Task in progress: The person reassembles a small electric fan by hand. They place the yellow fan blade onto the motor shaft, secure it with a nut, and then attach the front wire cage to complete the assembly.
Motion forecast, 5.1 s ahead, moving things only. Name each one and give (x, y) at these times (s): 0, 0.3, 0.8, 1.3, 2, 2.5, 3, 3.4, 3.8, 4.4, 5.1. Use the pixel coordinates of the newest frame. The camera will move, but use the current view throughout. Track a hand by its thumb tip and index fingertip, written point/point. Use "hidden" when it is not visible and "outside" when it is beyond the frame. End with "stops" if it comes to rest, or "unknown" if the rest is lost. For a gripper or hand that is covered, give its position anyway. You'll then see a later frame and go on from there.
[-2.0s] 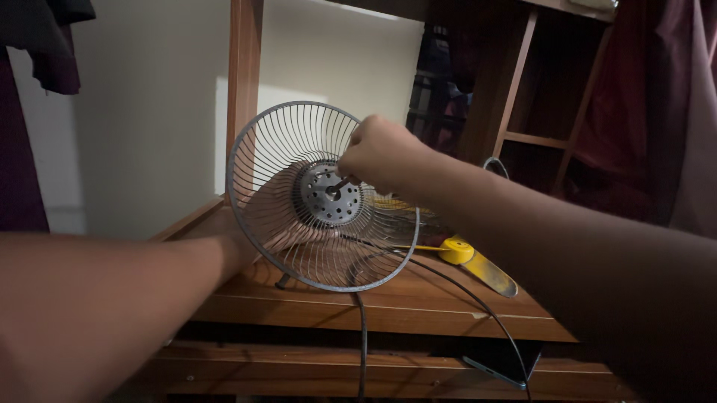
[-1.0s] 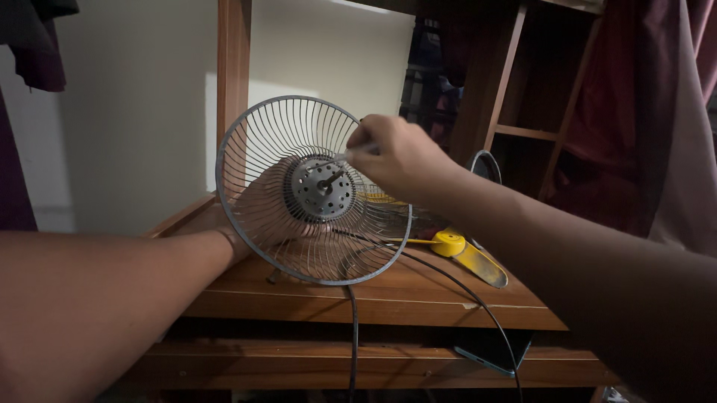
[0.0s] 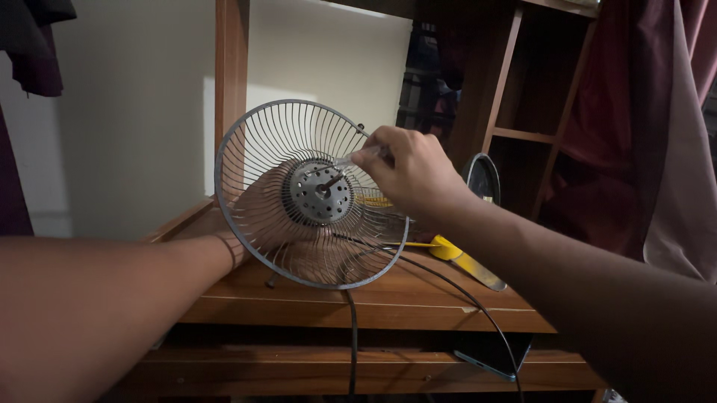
left hand: (327, 231)/(316, 197) (331, 239)/(309, 180) (336, 215)/(336, 200) (342, 230)/(327, 178) (331, 225)/(328, 197) (333, 232)/(316, 178) (324, 239)/(305, 164) (336, 231)/(319, 187) (333, 236)/(316, 180) (335, 236)/(315, 175) (332, 240)/(315, 181)
right hand: (356, 154)/(373, 171) (365, 129)/(385, 171) (363, 149)/(375, 155) (367, 139)/(375, 161) (362, 135)/(370, 155) (376, 135)/(374, 140) (371, 138)/(389, 174) (368, 145)/(372, 142) (353, 138)/(377, 168) (355, 138)/(372, 153) (354, 139)/(372, 164)

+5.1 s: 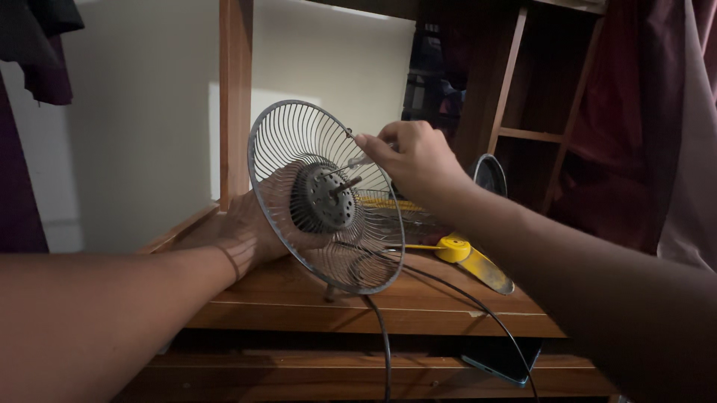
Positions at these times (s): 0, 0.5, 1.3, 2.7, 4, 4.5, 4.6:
clear-handled screwdriver: (358, 160) (358, 157) (353, 155) (352, 158) (370, 169) (363, 155) (363, 151)
left hand: (339, 244)/(321, 185) (341, 239)/(320, 181) (342, 238)/(321, 177) (337, 245)/(318, 179) (302, 157)/(326, 175) (336, 243)/(330, 189) (335, 236)/(331, 191)
right hand: (360, 142)/(377, 166) (358, 147)/(370, 153) (354, 156)/(368, 154) (353, 156)/(364, 153) (383, 143)/(392, 180) (374, 141)/(376, 146) (372, 131)/(382, 149)

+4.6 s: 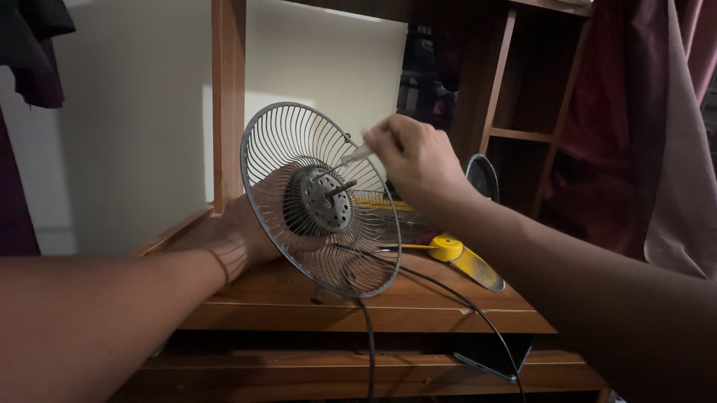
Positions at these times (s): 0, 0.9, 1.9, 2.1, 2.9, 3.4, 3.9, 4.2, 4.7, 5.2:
clear-handled screwdriver: (357, 154) (355, 154) (361, 175) (355, 161) (351, 159) (355, 162) (351, 160) (346, 161) (350, 158) (350, 164)
left hand: (330, 238)/(326, 193) (334, 248)/(324, 189) (335, 248)/(321, 181) (336, 247)/(320, 183) (334, 244)/(320, 186) (335, 246)/(315, 185) (334, 246)/(318, 180) (335, 247)/(315, 179) (338, 239)/(311, 175) (334, 245)/(321, 181)
right hand: (367, 135)/(377, 152) (367, 127)/(378, 149) (364, 155)/(378, 182) (354, 160)/(362, 162) (353, 152)/(364, 154) (357, 143)/(371, 172) (356, 167)/(362, 159) (348, 161)/(362, 164) (350, 156)/(362, 151) (353, 148)/(369, 167)

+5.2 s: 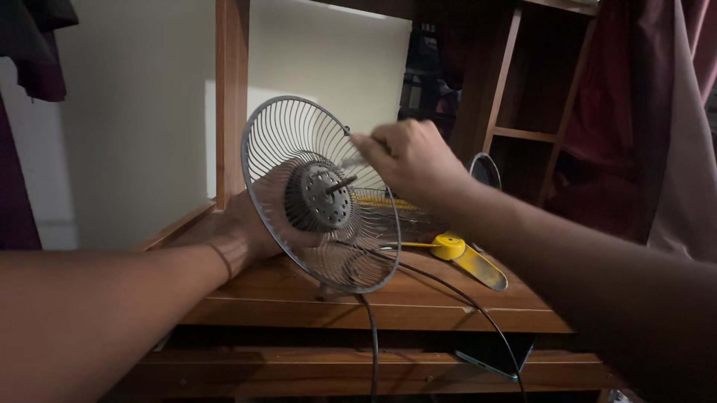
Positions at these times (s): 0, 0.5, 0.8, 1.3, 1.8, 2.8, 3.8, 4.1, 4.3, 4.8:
clear-handled screwdriver: (351, 161) (346, 164) (353, 176) (364, 161) (359, 162) (351, 164) (355, 167) (358, 171) (366, 166) (401, 231)
left hand: (334, 244)/(321, 178) (336, 241)/(315, 179) (334, 241)/(326, 189) (340, 244)/(320, 181) (339, 244)/(322, 180) (337, 240)/(319, 182) (337, 244)/(318, 176) (333, 233)/(323, 189) (292, 159)/(323, 169) (286, 160)/(313, 167)
right hand: (355, 145)/(371, 164) (341, 158)/(356, 162) (356, 163)/(365, 192) (370, 151)/(381, 160) (355, 150)/(366, 153) (357, 163)/(361, 164) (353, 154)/(369, 176) (363, 154)/(370, 183) (387, 159)/(381, 178) (405, 238)/(409, 234)

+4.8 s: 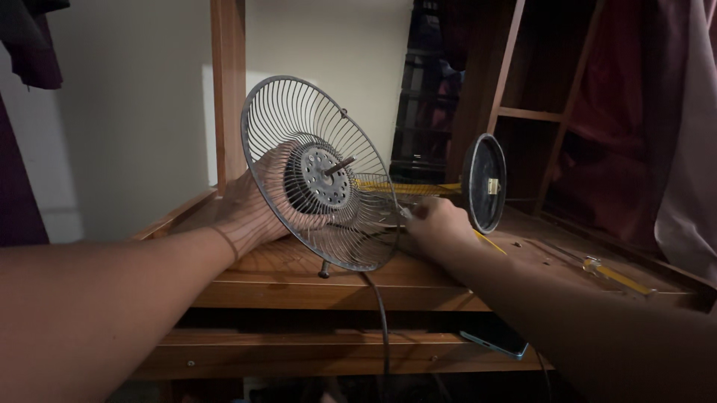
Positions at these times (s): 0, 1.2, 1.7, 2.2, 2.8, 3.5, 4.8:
small electric fan with gray wire cage: (322, 176) (322, 174) (322, 174) (308, 164) (315, 171) (316, 169) (321, 173)
clear-handled screwdriver: (406, 213) (404, 234) (404, 234) (404, 234) (404, 234) hidden hidden
yellow fan blade: (476, 235) hidden hidden (450, 227) (435, 209) (426, 212) (365, 139)
left hand: (288, 141)/(315, 148) (285, 137)/(307, 145) (296, 151)/(307, 153) (271, 133)/(310, 137) (338, 217)/(302, 151) (337, 214)/(302, 139) (313, 174)/(302, 175)
right hand: (410, 220)/(414, 216) (404, 242)/(419, 224) (431, 231)/(420, 227) (437, 215)/(434, 208) (420, 216)/(430, 200) (410, 215)/(417, 213) (362, 158)/(373, 135)

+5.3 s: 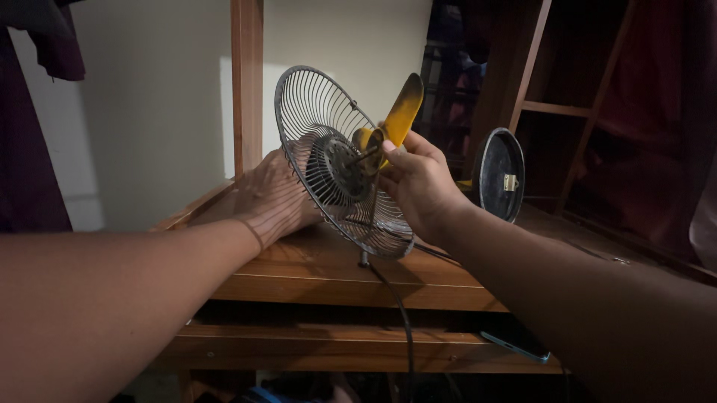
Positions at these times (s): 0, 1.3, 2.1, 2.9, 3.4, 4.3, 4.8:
small electric fan with gray wire cage: (341, 168) (335, 167) (329, 168) (324, 163) (329, 168) (321, 161) (321, 162)
yellow fan blade: (378, 143) (368, 140) (362, 138) (355, 134) (354, 139) (348, 130) (351, 131)
left hand: (334, 178)/(315, 169) (303, 134)/(338, 135) (324, 161)/(340, 144) (292, 126)/(340, 137) (347, 209)/(341, 151) (339, 200)/(336, 155) (302, 139)/(342, 146)
right hand: (387, 142)/(373, 131) (351, 161)/(380, 127) (331, 157)/(373, 139) (347, 157)/(366, 111) (355, 123)/(362, 126) (341, 148)/(373, 136) (346, 145)/(367, 128)

